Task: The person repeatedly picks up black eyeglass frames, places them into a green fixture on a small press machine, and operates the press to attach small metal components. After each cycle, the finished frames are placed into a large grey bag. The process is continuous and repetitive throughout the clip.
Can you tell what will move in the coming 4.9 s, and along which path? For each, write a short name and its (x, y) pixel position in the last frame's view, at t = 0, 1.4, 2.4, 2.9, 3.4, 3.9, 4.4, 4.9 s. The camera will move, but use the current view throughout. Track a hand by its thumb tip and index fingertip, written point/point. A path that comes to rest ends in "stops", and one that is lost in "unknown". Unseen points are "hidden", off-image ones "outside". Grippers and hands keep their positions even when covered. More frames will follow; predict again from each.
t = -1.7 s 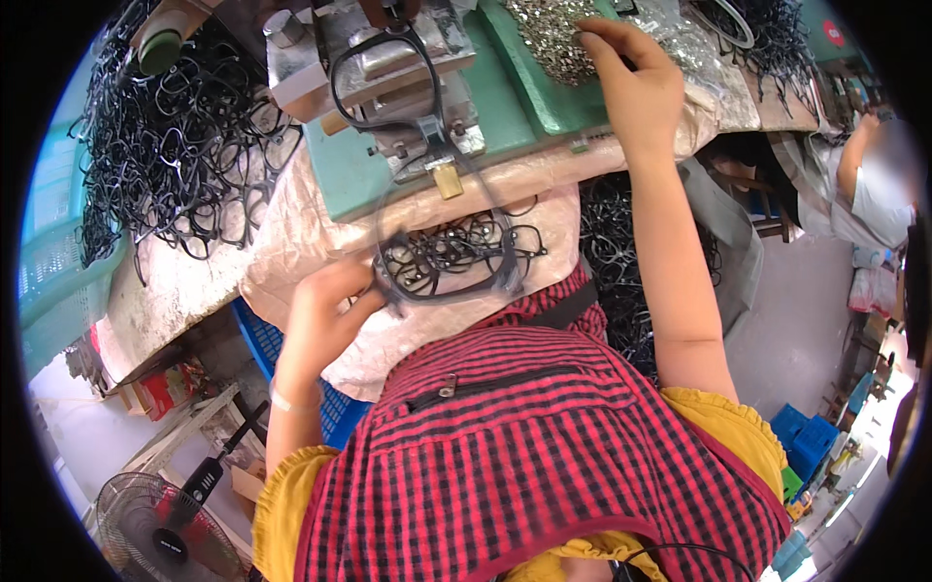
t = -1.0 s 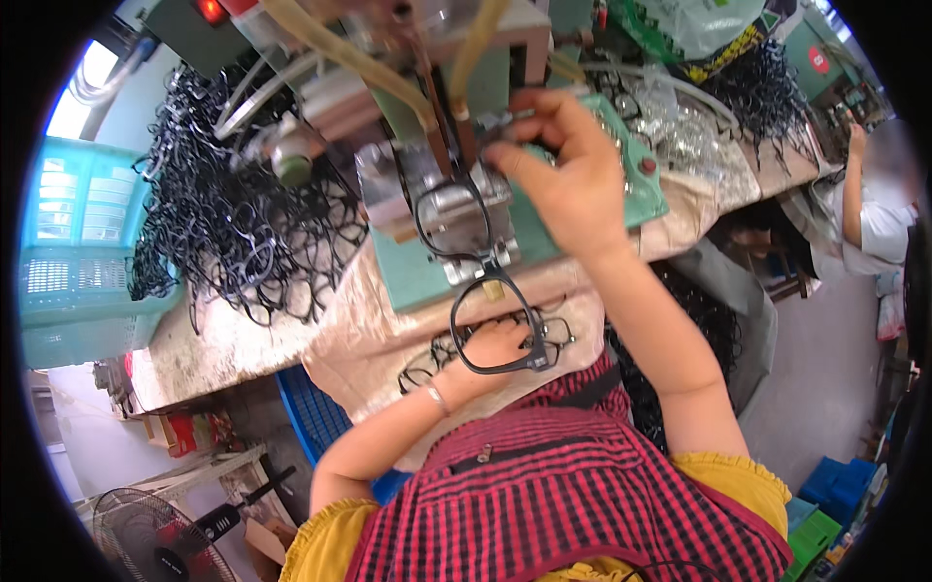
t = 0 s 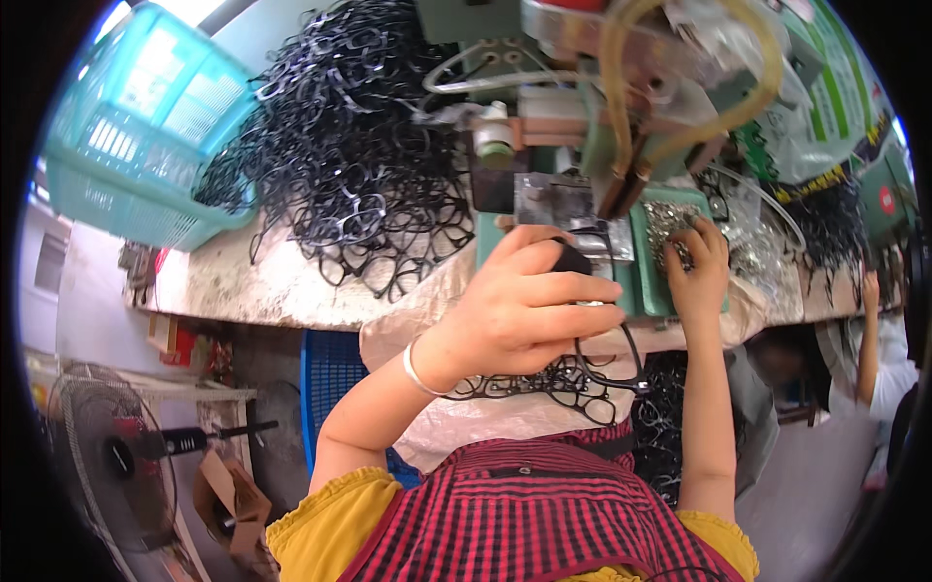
black eyeglass frame: hidden (436, 247) (591, 332) (606, 306) stops
black eyeglass frame: hidden hidden hidden hidden hidden (380, 194) (428, 251) (501, 249)
left hand: (580, 325)/(609, 313) (408, 213)/(432, 231) (593, 293)/(599, 323) (616, 282)/(630, 313) (327, 187)/(326, 182) (376, 192)/(372, 195) (406, 228)/(410, 222) (520, 252)/(531, 233)
right hand: (670, 249)/(674, 239) (625, 217)/(651, 171) (672, 258)/(680, 232) (673, 238)/(678, 231) (691, 230)/(693, 219) (721, 301)/(727, 291) (615, 225)/(640, 185) (632, 239)/(648, 185)

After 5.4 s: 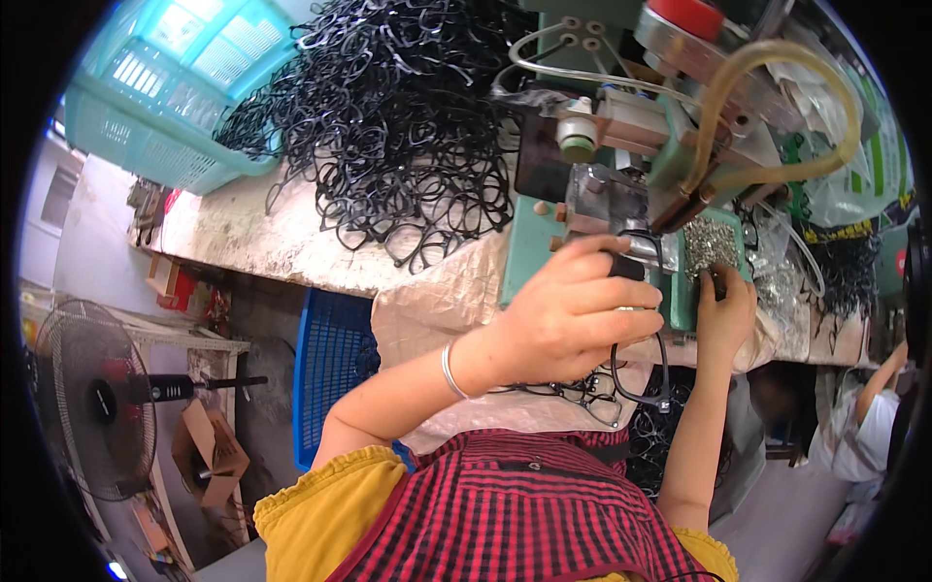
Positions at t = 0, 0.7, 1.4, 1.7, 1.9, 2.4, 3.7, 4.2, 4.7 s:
black eyeglass frame: hidden (452, 123) (395, 185) (510, 164) (575, 131) (564, 179) (555, 97) (657, 318) (648, 315)
left hand: (629, 334)/(651, 319) (411, 133)/(431, 104) (403, 172)/(400, 161) (497, 165)/(509, 134) (574, 152)/(567, 124) (508, 174)/(540, 125) (536, 106)/(542, 86) (628, 328)/(650, 319) (464, 207)/(474, 193)
right hand: (709, 279)/(719, 270) (723, 266)/(725, 255) (668, 227)/(693, 192) (667, 227)/(688, 182) (667, 235)/(691, 187) (674, 224)/(692, 199) (653, 226)/(692, 188) (743, 269)/(762, 246) (713, 269)/(718, 268)

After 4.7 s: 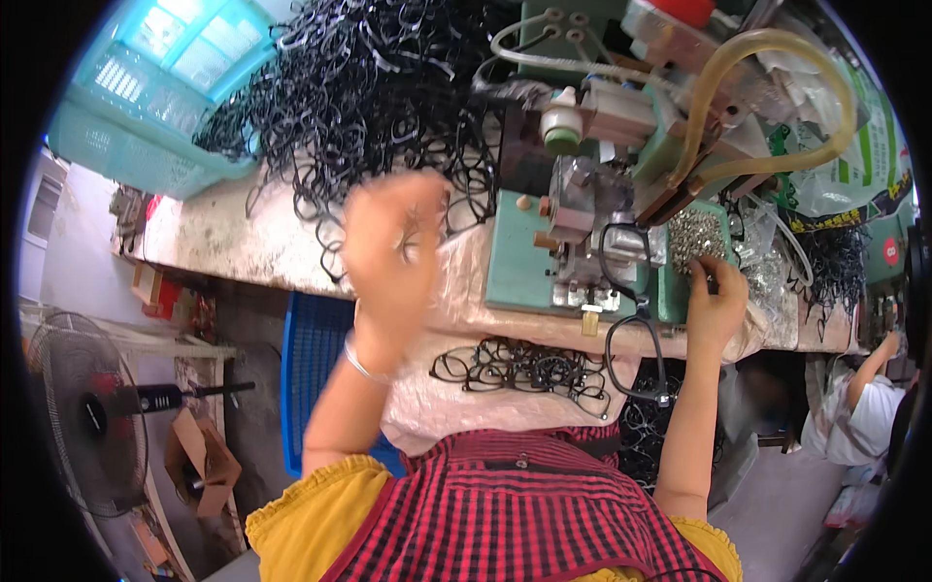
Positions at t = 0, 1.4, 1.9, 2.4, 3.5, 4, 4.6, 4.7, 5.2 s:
black eyeglass frame: hidden (454, 207) (649, 333) (636, 312) (639, 312) (639, 312) hidden hidden hidden
black eyeglass frame: hidden hidden hidden hidden (395, 208) (509, 176) (648, 309) (647, 306) (638, 316)
left hand: (443, 207)/(453, 192) (370, 177)/(418, 176) (642, 394)/(630, 367) (620, 372)/(607, 353) (358, 178)/(379, 174) (446, 129)/(517, 128) (636, 262)/(646, 297) (632, 259)/(646, 295) (492, 292)/(502, 283)
right hand: (700, 261)/(704, 260) (648, 219)/(673, 179) (695, 251)/(715, 206) (691, 261)/(700, 256) (722, 293)/(728, 281) (653, 223)/(677, 185) (729, 261)/(741, 243) (700, 286)/(704, 272) (694, 290)/(698, 285)

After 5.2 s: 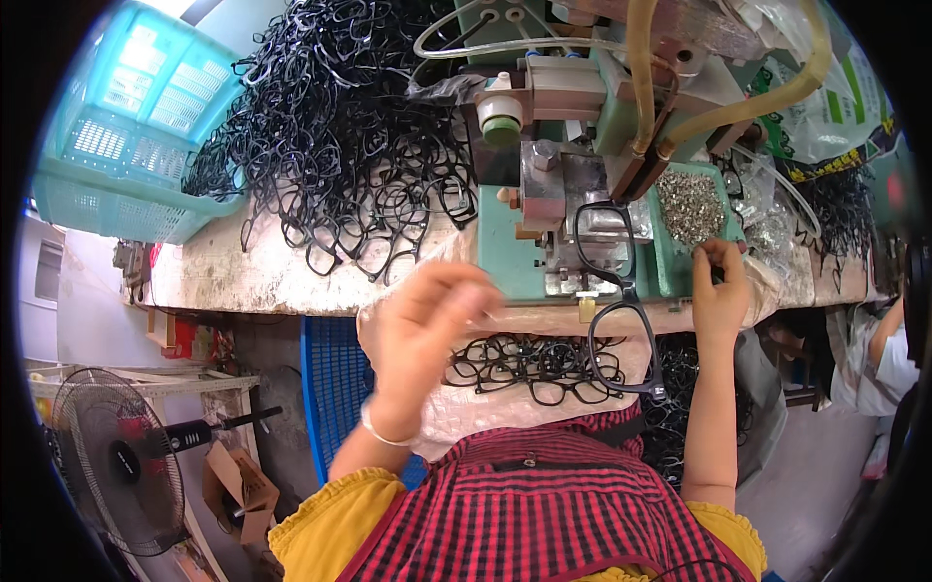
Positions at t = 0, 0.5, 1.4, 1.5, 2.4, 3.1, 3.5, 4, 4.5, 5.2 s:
black eyeglass frame: hidden (424, 174) (439, 86) (406, 124) (625, 292) (625, 292) (625, 292) hidden hidden hidden
black eyeglass frame: hidden hidden hidden hidden hidden (375, 214) (386, 243) (547, 269) (636, 292) (624, 294)
left hand: (475, 290)/(485, 280) (417, 153)/(423, 175) (375, 108)/(411, 70) (393, 144)/(430, 104) (389, 307)/(406, 293) (376, 204)/(380, 201) (379, 202)/(384, 207) (495, 202)/(532, 218) (627, 264)/(636, 294) (434, 183)/(432, 175)
right hand: (697, 257)/(701, 251) (720, 262)/(724, 251) (630, 191)/(653, 143) (631, 209)/(653, 152) (704, 253)/(706, 250) (724, 285)/(730, 275) (636, 195)/(657, 161) (645, 237)/(664, 161) (699, 261)/(701, 248) (691, 226)/(694, 215)

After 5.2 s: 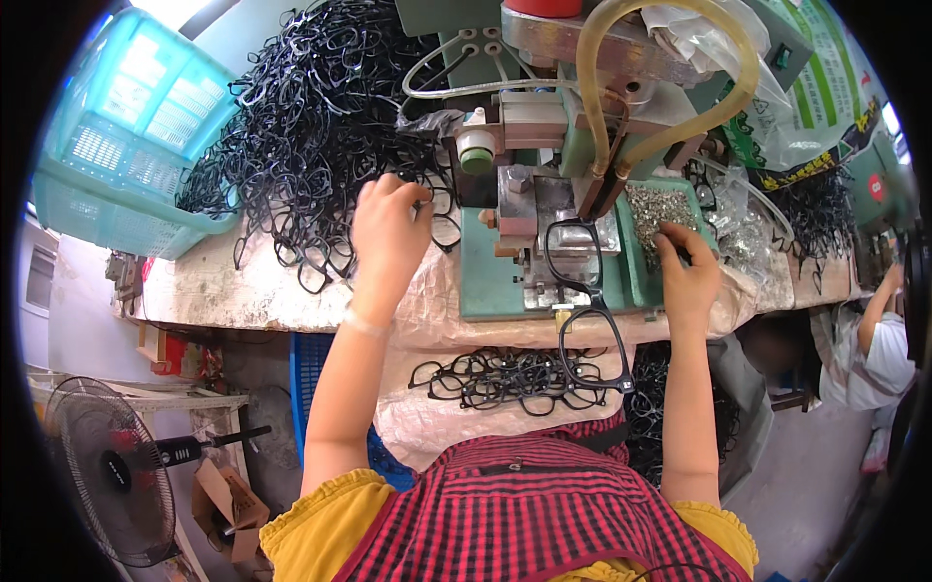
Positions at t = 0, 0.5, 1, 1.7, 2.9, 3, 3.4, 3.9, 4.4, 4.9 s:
black eyeglass frame: hidden (403, 220) (411, 157) (601, 304) (594, 303) (594, 303) (594, 303) hidden hidden hidden
black eyeglass frame: hidden hidden hidden hidden (401, 208) (417, 213) (402, 193) (595, 301) stops
left hand: (423, 206)/(422, 199) (407, 184)/(403, 191) (401, 176)/(409, 148) (580, 319)/(594, 307) (385, 181)/(403, 177) (393, 200)/(406, 193) (366, 218)/(380, 162) (584, 316)/(599, 307) (484, 340)/(479, 319) (422, 241)/(417, 237)
right hand: (665, 243)/(668, 232) (662, 262)/(662, 249) (595, 214)/(619, 173) (669, 285)/(677, 273) (645, 223)/(647, 209) (611, 210)/(626, 184) (598, 216)/(615, 176) (706, 250)/(718, 223) (679, 270)/(680, 270) (678, 259)/(682, 249)

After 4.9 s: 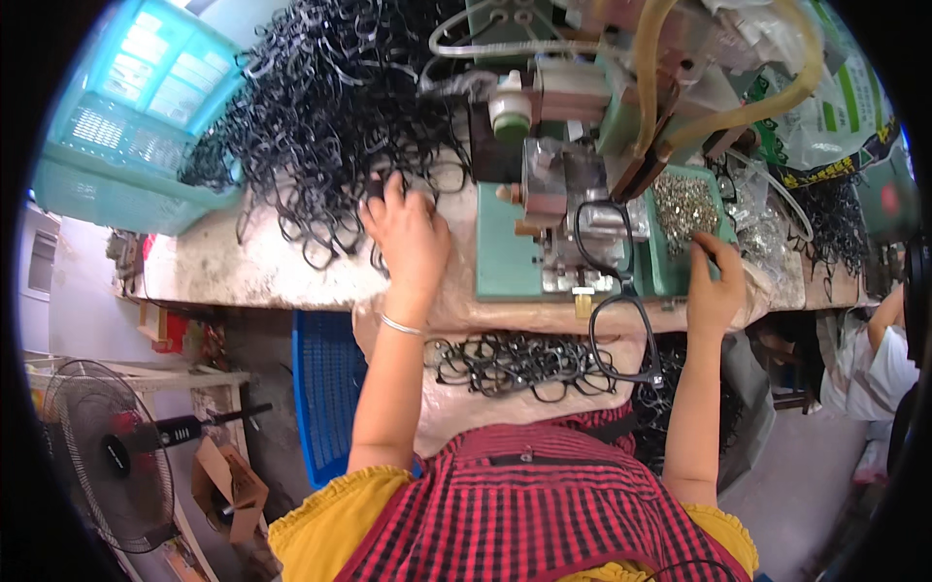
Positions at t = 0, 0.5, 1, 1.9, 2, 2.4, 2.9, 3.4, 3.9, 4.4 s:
black eyeglass frame: (390, 211) (419, 215) (437, 135) (619, 293) (623, 288) (623, 288) (623, 288) (623, 288) hidden hidden
black eyeglass frame: hidden hidden hidden (415, 218) (415, 218) (402, 213) (394, 233) (618, 404) (497, 185) (600, 161)
left hand: (433, 215)/(427, 211) (403, 175)/(410, 163) (342, 83)/(470, 92) (557, 340)/(567, 339) (450, 277)/(453, 267) (390, 206)/(407, 192) (372, 221)/(389, 212) (609, 410)/(613, 401) (407, 168)/(426, 154) (532, 168)/(534, 166)
right hand: (698, 248)/(703, 238) (640, 194)/(656, 165) (633, 198)/(652, 152) (684, 251)/(688, 249) (690, 257)/(693, 254) (697, 240)/(699, 236) (697, 258)/(702, 256) (691, 254)/(696, 249) (637, 187)/(641, 180) (632, 229)/(663, 166)

